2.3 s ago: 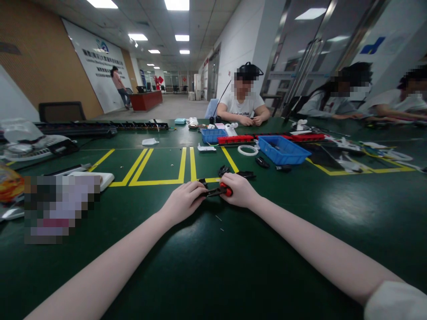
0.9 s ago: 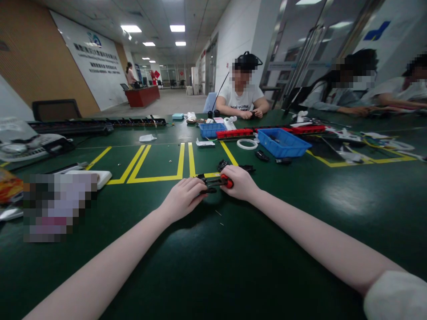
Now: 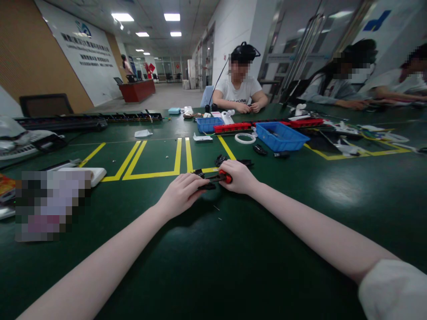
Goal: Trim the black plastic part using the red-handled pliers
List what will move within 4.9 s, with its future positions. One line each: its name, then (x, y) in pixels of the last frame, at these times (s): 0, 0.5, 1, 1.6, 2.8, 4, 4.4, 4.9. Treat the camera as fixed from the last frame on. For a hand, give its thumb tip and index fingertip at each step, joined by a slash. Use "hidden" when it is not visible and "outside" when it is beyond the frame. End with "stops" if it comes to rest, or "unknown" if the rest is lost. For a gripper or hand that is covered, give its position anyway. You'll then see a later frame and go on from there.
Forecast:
black plastic part: (205, 185) (203, 184) (202, 186) (199, 193) stops
left hand: (202, 191)/(208, 183) (203, 188)/(205, 186) (201, 188)/(203, 183) (208, 200)/(198, 191) (207, 199)/(201, 190) (205, 197)/(199, 186) (207, 195)/(199, 193) (207, 196)/(199, 191)

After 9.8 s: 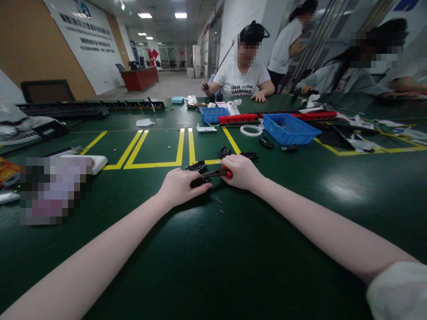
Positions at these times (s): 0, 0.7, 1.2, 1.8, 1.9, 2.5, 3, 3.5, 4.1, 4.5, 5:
left hand: (210, 185)/(200, 183) (209, 185)/(201, 180) (210, 188)/(201, 189) (210, 187)/(204, 183) (210, 189)/(204, 182) (210, 188)/(204, 179) (209, 187)/(203, 175) (208, 185)/(204, 170) (209, 188)/(208, 178) (210, 188)/(202, 189) (209, 187)/(204, 179)

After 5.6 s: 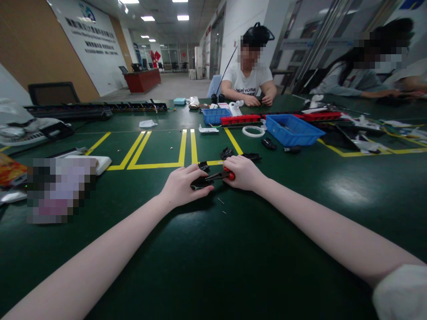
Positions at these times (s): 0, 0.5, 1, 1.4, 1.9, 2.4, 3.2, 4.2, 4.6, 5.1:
left hand: (211, 188)/(206, 177) (211, 187)/(205, 175) (211, 186)/(206, 175) (211, 186)/(206, 176) (211, 186)/(206, 176) (212, 187)/(206, 176) (211, 186)/(208, 176) (210, 183)/(211, 169) (210, 183)/(212, 168) (211, 184)/(208, 172)

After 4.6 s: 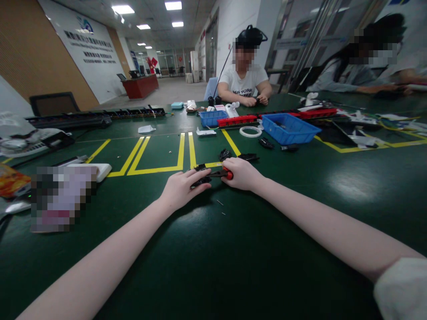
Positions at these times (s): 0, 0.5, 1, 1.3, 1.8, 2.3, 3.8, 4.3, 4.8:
left hand: (208, 185)/(210, 170) (210, 186)/(207, 174) (209, 186)/(207, 177) (209, 185)/(207, 173) (208, 184)/(210, 171) (206, 183)/(205, 161) (208, 185)/(207, 171) stops

